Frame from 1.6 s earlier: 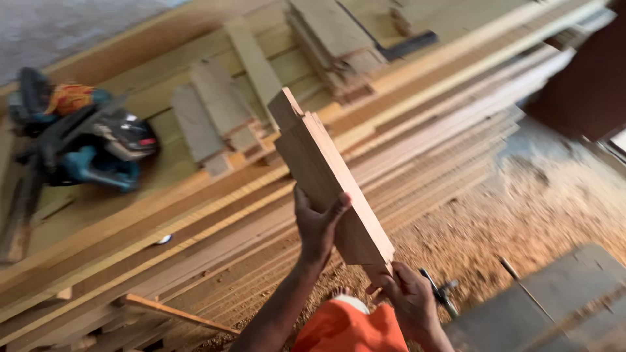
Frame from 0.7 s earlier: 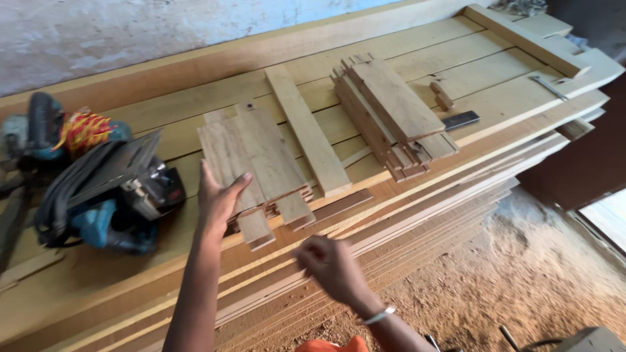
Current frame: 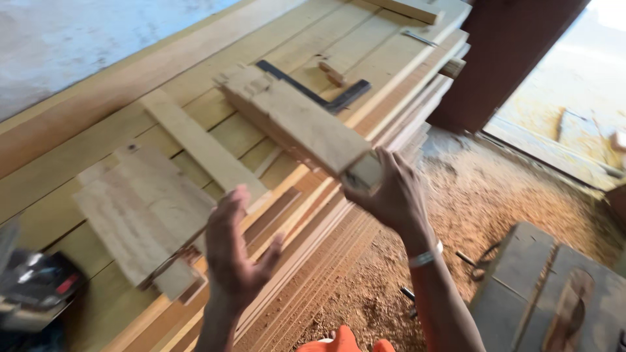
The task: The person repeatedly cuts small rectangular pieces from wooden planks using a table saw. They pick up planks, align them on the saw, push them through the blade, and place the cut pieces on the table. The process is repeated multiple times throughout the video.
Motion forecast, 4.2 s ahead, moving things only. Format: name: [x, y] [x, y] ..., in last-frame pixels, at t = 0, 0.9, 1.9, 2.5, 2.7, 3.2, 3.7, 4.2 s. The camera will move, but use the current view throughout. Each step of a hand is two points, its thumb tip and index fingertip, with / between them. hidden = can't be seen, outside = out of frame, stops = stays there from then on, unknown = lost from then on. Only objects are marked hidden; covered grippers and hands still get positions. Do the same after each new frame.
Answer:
wooden plank with tenon ends: [301, 124] [492, 350] [521, 329] [522, 325] [522, 324] [528, 321] [514, 348] outside
left hand: [282, 232]/[241, 192] outside/[508, 335] [501, 329]/[535, 316] [500, 333]/[535, 313] [498, 333]/[534, 311] [503, 330]/[541, 307] [492, 351]/[499, 340] outside
right hand: [344, 189]/[375, 149] outside/[514, 346] [521, 338]/[532, 323] [523, 334]/[535, 318] [525, 333]/[535, 317] [531, 329]/[541, 312] outside outside

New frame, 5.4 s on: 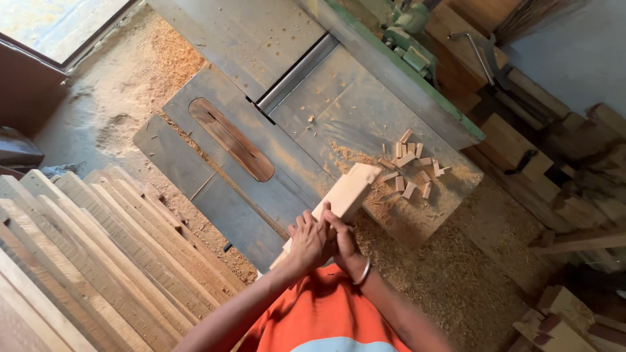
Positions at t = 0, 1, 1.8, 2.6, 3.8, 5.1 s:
wooden plank with tenon ends: [325, 217] [348, 214] [328, 208] [296, 218] [266, 210] [230, 192]
small wooden offcut: hidden hidden [385, 179] [337, 185] hidden hidden
left hand: [336, 237]/[323, 202] [348, 246]/[344, 205] [313, 225]/[328, 216] [274, 232]/[304, 229] [270, 243]/[252, 200] [234, 207]/[216, 180]
right hand: [329, 215]/[320, 213] [350, 221]/[345, 213] [405, 180]/[388, 175] [329, 197]/[335, 184] [286, 187]/[286, 190] [231, 193]/[219, 178]

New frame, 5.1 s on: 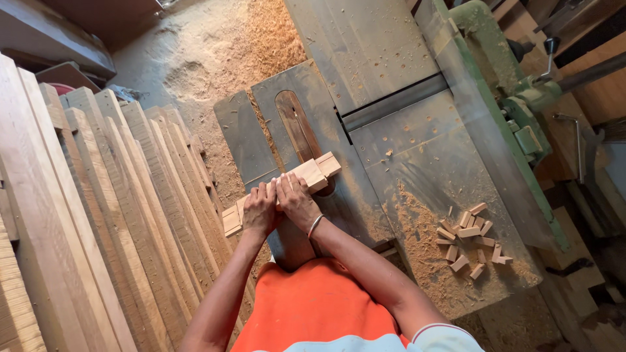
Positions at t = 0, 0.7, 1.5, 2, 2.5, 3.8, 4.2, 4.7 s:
wooden plank with tenon ends: [282, 193] [277, 193] [273, 186] [280, 261] [302, 302] [298, 245] [290, 219] [281, 202]
left hand: [280, 209]/[273, 177] [272, 209]/[268, 176] [270, 203]/[265, 171] [271, 271]/[279, 255] [273, 313]/[296, 293] [281, 282]/[271, 260] [283, 245]/[272, 210] [269, 229]/[262, 188]
right hand: [283, 195]/[278, 176] [278, 194]/[273, 177] [273, 187]/[267, 170] [359, 239]/[366, 222] [385, 293]/[364, 297] [293, 250]/[281, 227] [282, 230]/[275, 206] [271, 203]/[265, 187]

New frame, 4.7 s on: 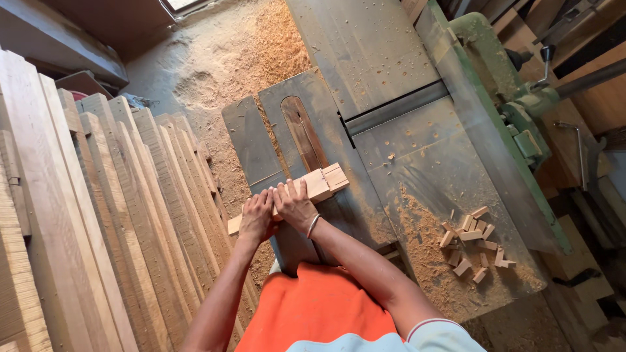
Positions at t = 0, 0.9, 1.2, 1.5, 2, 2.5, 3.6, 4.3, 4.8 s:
wooden plank with tenon ends: [289, 199] [284, 193] [283, 189] [281, 186] [303, 227] [307, 273] [331, 256] [316, 264] [316, 263]
left hand: [277, 226]/[271, 185] [273, 220]/[267, 179] [272, 217]/[266, 175] [272, 213]/[264, 171] [284, 257]/[284, 240] [268, 295]/[288, 275] [322, 286]/[330, 247] [296, 291]/[314, 265] [293, 278]/[308, 271]
right hand: [279, 200]/[273, 185] [275, 193]/[270, 178] [273, 190]/[269, 175] [271, 185]/[266, 171] [291, 238]/[285, 222] [381, 261]/[370, 254] [350, 253]/[340, 253] [392, 234]/[381, 230] [383, 228]/[379, 234]

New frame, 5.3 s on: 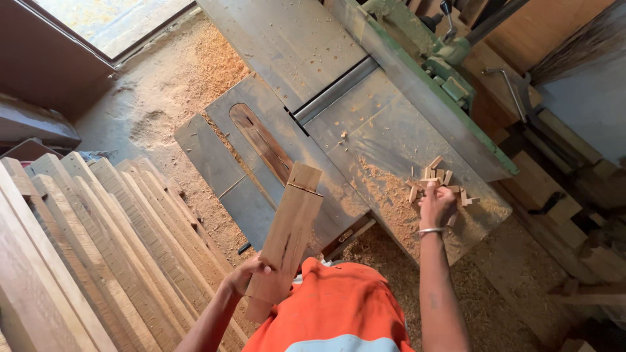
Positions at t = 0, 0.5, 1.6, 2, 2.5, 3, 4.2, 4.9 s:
wooden plank with tenon ends: [286, 240] [276, 235] [256, 200] [256, 199] [255, 198] [258, 201] [306, 244] [329, 237]
left hand: [267, 269]/[286, 250] [266, 248]/[275, 241] [251, 236]/[232, 197] [251, 235]/[234, 197] [248, 232]/[231, 194] [251, 236]/[235, 200] [292, 263]/[301, 258] [327, 237]/[331, 246]
right hand: [430, 180]/[433, 186] [270, 236]/[254, 223] [247, 204]/[236, 195] [247, 203]/[236, 194] [244, 202]/[235, 193] [247, 204]/[236, 197] [323, 225]/[315, 228] [352, 211]/[344, 218]

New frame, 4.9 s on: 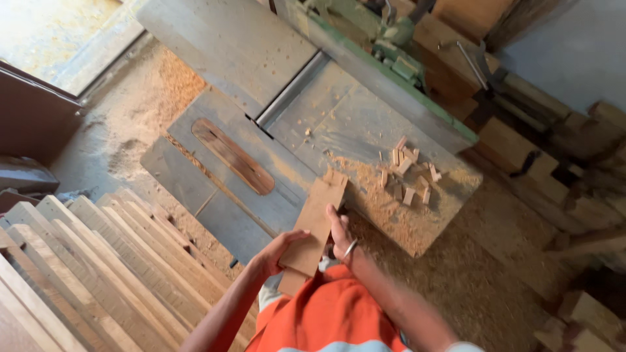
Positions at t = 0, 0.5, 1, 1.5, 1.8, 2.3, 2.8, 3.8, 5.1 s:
wooden plank with tenon ends: [312, 232] [308, 228] [310, 229] [294, 238] [299, 247] [279, 242] [210, 272] outside hidden
small wooden offcut: hidden hidden hidden [343, 187] [348, 193] [393, 168] hidden hidden hidden
left hand: [307, 232]/[314, 240] [303, 227]/[311, 235] [306, 231]/[312, 241] [283, 261]/[288, 249] [292, 263]/[291, 257] [271, 263]/[279, 254] [224, 299]/[228, 286] outside outside
right hand: [330, 203]/[325, 210] [328, 202]/[326, 204] [327, 204]/[324, 208] [340, 183]/[337, 179] [332, 194]/[341, 195] [388, 166]/[396, 166] [260, 302]/[253, 285] outside outside

